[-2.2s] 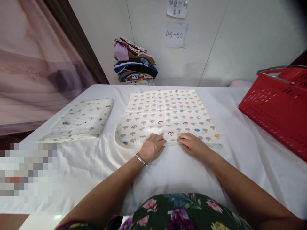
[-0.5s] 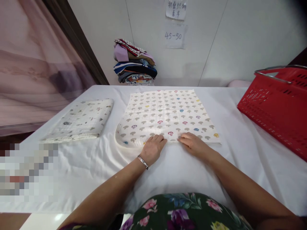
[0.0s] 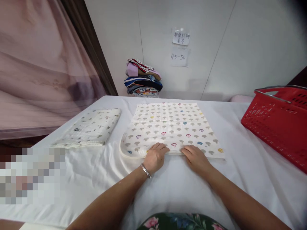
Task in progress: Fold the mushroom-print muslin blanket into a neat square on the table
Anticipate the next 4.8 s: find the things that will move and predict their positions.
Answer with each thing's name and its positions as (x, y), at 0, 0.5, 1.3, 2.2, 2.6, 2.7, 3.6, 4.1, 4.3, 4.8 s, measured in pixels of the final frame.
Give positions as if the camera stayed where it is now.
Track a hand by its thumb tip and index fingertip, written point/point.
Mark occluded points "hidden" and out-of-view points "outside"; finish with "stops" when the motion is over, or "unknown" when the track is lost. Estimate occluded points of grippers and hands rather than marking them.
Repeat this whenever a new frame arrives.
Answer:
mushroom-print muslin blanket: (170, 128) (168, 127) (168, 122) (167, 124) (168, 128) (169, 129) (171, 133) (172, 136) (172, 136) (167, 135)
left hand: (161, 153)/(169, 151) (163, 154)/(167, 155) (147, 136)/(152, 134) (145, 149)/(150, 147) (146, 157)/(151, 157) (143, 159)/(150, 157) (113, 163)/(115, 153) (127, 153)/(126, 156) (128, 154)/(125, 156) (124, 157)/(121, 159)
right hand: (189, 155)/(182, 154) (209, 154)/(199, 151) (217, 142)/(207, 136) (225, 151)/(216, 144) (225, 160)/(213, 153) (226, 161)/(214, 155) unknown

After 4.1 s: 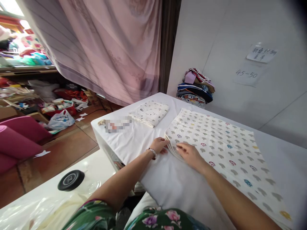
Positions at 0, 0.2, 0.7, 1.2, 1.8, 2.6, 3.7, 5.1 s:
mushroom-print muslin blanket: (219, 148) (218, 149) (214, 145) (212, 142) stops
right hand: (179, 148)/(175, 147) (170, 143)/(168, 143) (170, 143)/(166, 141) (169, 143)/(167, 143) (170, 142)/(168, 143) (170, 144)/(167, 142) stops

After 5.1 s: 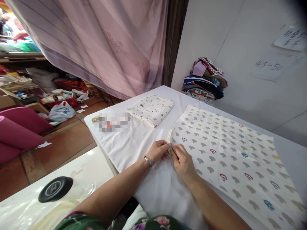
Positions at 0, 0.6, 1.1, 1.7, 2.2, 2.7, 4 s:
mushroom-print muslin blanket: (229, 153) (231, 156) (230, 155) (232, 157) (236, 159) (232, 154) (222, 147)
left hand: (171, 145)/(168, 148) (167, 145)/(164, 150) (166, 145)/(164, 149) (168, 145)/(167, 137) (181, 164)/(182, 164) (182, 165)/(186, 164) (225, 189)/(225, 186)
right hand: (173, 152)/(169, 148) (182, 166)/(176, 162) (266, 229)/(256, 212) outside (207, 183)/(201, 180) (204, 178)/(197, 172) (261, 214)/(252, 204)

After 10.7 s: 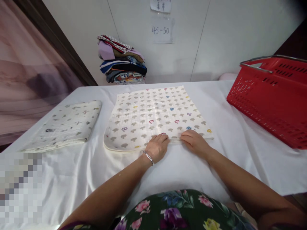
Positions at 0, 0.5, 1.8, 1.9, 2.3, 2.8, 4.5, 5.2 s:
mushroom-print muslin blanket: (153, 116) (154, 116) (147, 118) (147, 118) (145, 118) (146, 119) (158, 117) (158, 118)
left hand: (165, 145)/(170, 143) (167, 144)/(169, 144) (165, 143)/(171, 142) (165, 143)/(171, 143) (164, 144)/(170, 143) (165, 144)/(171, 144) (166, 153)/(165, 151) (130, 152)/(134, 150)
right hand: (184, 139)/(180, 141) (184, 141)/(180, 143) (214, 135)/(210, 133) (220, 133)/(216, 134) (207, 134)/(213, 139) (210, 132)/(213, 131) (149, 122)/(151, 114) (140, 140)/(137, 132)

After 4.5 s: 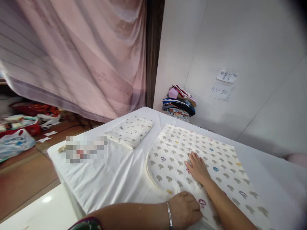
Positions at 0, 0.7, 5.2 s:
left hand: (198, 220)/(196, 215) (163, 185)/(165, 185) (159, 136)/(159, 139)
right hand: (186, 162)/(189, 154) (174, 177)/(172, 166) (157, 198)/(152, 184)

